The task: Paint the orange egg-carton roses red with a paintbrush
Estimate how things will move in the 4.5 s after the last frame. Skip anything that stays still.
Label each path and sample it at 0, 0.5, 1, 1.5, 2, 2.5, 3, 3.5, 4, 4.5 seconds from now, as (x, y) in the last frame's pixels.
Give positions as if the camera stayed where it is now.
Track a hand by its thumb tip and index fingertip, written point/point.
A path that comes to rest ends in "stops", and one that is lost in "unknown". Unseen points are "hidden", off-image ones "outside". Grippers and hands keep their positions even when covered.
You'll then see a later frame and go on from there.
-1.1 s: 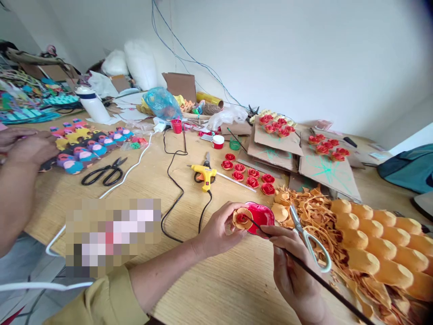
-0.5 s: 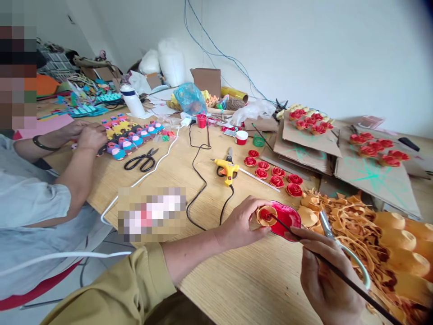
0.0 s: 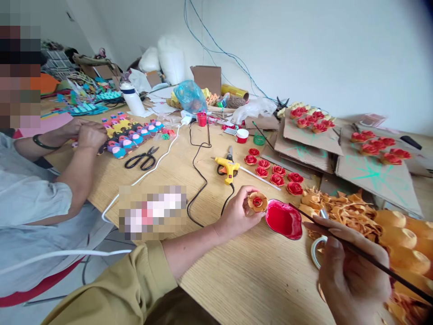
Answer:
orange egg-carton rose with red center: (256, 202) (255, 198) (257, 200) (257, 201) (257, 200) (259, 203) (260, 207) (262, 210) stops
long dark paintbrush: (359, 252) (381, 252) (348, 238) (358, 231) (361, 245) (364, 255) (360, 279) (351, 283) (343, 285) (335, 285)
left hand: (266, 215)/(259, 195) (260, 210)/(259, 190) (259, 213)/(260, 193) (260, 213)/(262, 194) (261, 213)/(262, 193) (265, 215)/(261, 196) (267, 219)/(264, 201) (262, 217)/(268, 204) (263, 216)/(268, 204) (263, 217)/(270, 207)
right hand: (326, 236)/(320, 233) (313, 231)/(308, 226) (300, 231)/(297, 231) (305, 228)/(305, 229) (327, 237)/(323, 228) (335, 244)/(331, 240) (314, 247)/(311, 246) (305, 247)/(300, 242) (297, 248)/(294, 242) (292, 248)/(291, 241)

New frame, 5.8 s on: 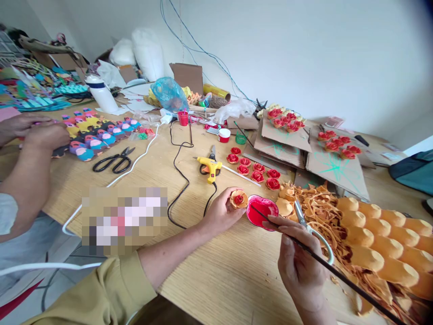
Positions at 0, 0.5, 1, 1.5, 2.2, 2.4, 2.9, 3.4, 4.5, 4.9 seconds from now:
orange egg-carton rose with red center: (238, 200) (240, 197) (240, 199) (240, 202) (245, 208) (245, 208) (244, 208) (243, 206) (245, 210) (242, 206)
long dark paintbrush: (323, 263) (323, 242) (307, 237) (339, 242) (318, 268) (316, 268) (310, 268) (343, 261) (308, 268) (310, 268)
left hand: (247, 209)/(244, 193) (243, 208)/(243, 192) (244, 212)/(241, 194) (241, 211)/(245, 196) (243, 215)/(252, 203) (243, 214)/(252, 203) (245, 215)/(250, 203) (248, 215)/(249, 200) (249, 217)/(252, 202) (247, 213)/(248, 198)
right hand: (282, 238)/(279, 233) (281, 228)/(276, 223) (275, 230)/(265, 225) (289, 230)/(280, 227) (280, 238)/(272, 233) (283, 243)/(272, 239) (278, 243)/(270, 237) (295, 236)/(292, 234) (276, 242)/(270, 235) (280, 244)/(273, 238)

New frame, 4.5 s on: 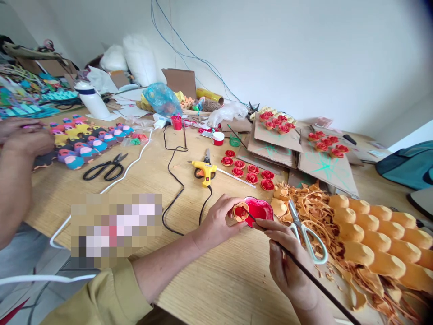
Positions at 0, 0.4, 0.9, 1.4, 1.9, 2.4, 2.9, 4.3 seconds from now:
orange egg-carton rose with red center: (240, 212) (237, 208) (233, 203) (232, 200) (233, 201) (236, 207) (238, 211) (236, 208)
long dark paintbrush: (302, 267) (304, 267) (288, 263) (302, 247) (303, 232) (321, 261) (299, 268) (277, 270)
left hand: (245, 219)/(247, 204) (242, 215)/(243, 200) (239, 213)/(237, 197) (236, 210)/(233, 193) (236, 211)/(235, 195) (240, 216)/(240, 201) (241, 219)/(244, 205) (243, 219)/(241, 201)
right hand: (271, 243)/(265, 237) (275, 244)/(267, 239) (273, 246)/(259, 242) (269, 235)/(259, 225) (271, 231)/(263, 224) (284, 239)/(275, 237) (269, 243)/(261, 239) (264, 253)/(254, 248)

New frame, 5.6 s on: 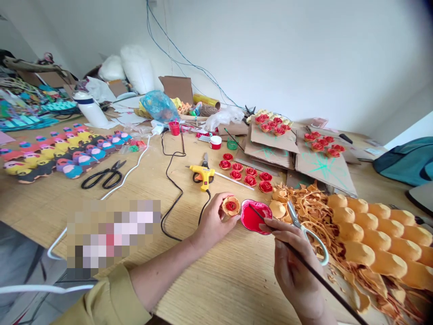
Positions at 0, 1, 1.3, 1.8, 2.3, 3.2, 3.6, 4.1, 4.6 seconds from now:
orange egg-carton rose with red center: (231, 206) (239, 213) (238, 212) (236, 210) (236, 209) (231, 202) (232, 204) (233, 204) (237, 210)
long dark paintbrush: (308, 265) (320, 266) (320, 265) (314, 268) (294, 270) (319, 236) (332, 260) (317, 256) (322, 264)
left hand: (237, 217)/(233, 199) (241, 222)/(244, 206) (239, 221)/(242, 204) (240, 219)/(240, 205) (239, 219)/(238, 205) (236, 214)/(234, 196) (239, 217)/(235, 199) (242, 218)/(236, 199) (243, 220)/(241, 204)
right hand: (276, 243)/(271, 238) (276, 239)/(270, 238) (276, 238)/(270, 238) (275, 240)/(269, 241) (271, 246)/(262, 243) (279, 228)/(274, 224) (282, 232)/(275, 228) (279, 233)/(273, 225) (284, 241)/(277, 240)

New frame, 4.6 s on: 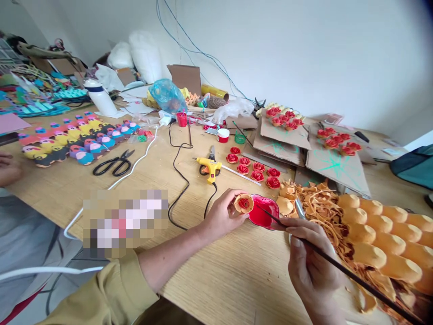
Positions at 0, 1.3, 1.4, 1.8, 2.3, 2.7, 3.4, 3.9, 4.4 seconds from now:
long dark paintbrush: (333, 262) (306, 268) (303, 268) (303, 266) (319, 266) (310, 268) (302, 269) (304, 269) (322, 266)
right hand: (292, 237)/(285, 236) (275, 242)/(268, 235) (275, 241)/(268, 234) (278, 245)/(273, 238) (284, 238)/(281, 235) (276, 241)/(270, 236) (273, 241)/(266, 236) (275, 244)/(270, 239) (283, 237)/(279, 232)

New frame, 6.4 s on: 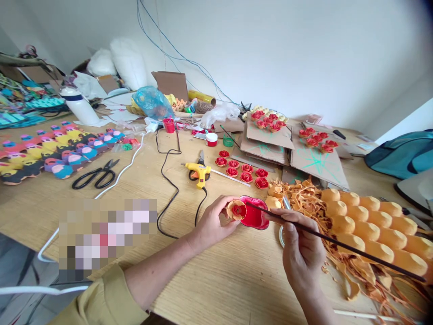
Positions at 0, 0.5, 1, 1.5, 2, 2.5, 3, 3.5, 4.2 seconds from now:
orange egg-carton rose with red center: (236, 210) (236, 210) (236, 211) (235, 209) (233, 206) (231, 203) (228, 203) (228, 201) (231, 207)
long dark paintbrush: (333, 240) (331, 254) (329, 259) (334, 251) (333, 252) (326, 252) (325, 248) (303, 223) (334, 236)
left hand: (238, 220)/(241, 202) (237, 220)/(242, 201) (238, 220)/(242, 202) (241, 221)/(238, 202) (242, 219)/(236, 200) (242, 215)/(231, 198) (241, 214)/(226, 197) (233, 210)/(230, 194) (240, 218)/(235, 203)
right hand: (287, 223)/(284, 219) (280, 229)/(275, 227) (275, 232)/(270, 228) (283, 225)/(281, 224) (282, 227)/(279, 228) (277, 231)/(273, 229) (277, 228)/(272, 226) (268, 223)/(264, 222) (287, 221)/(286, 221)

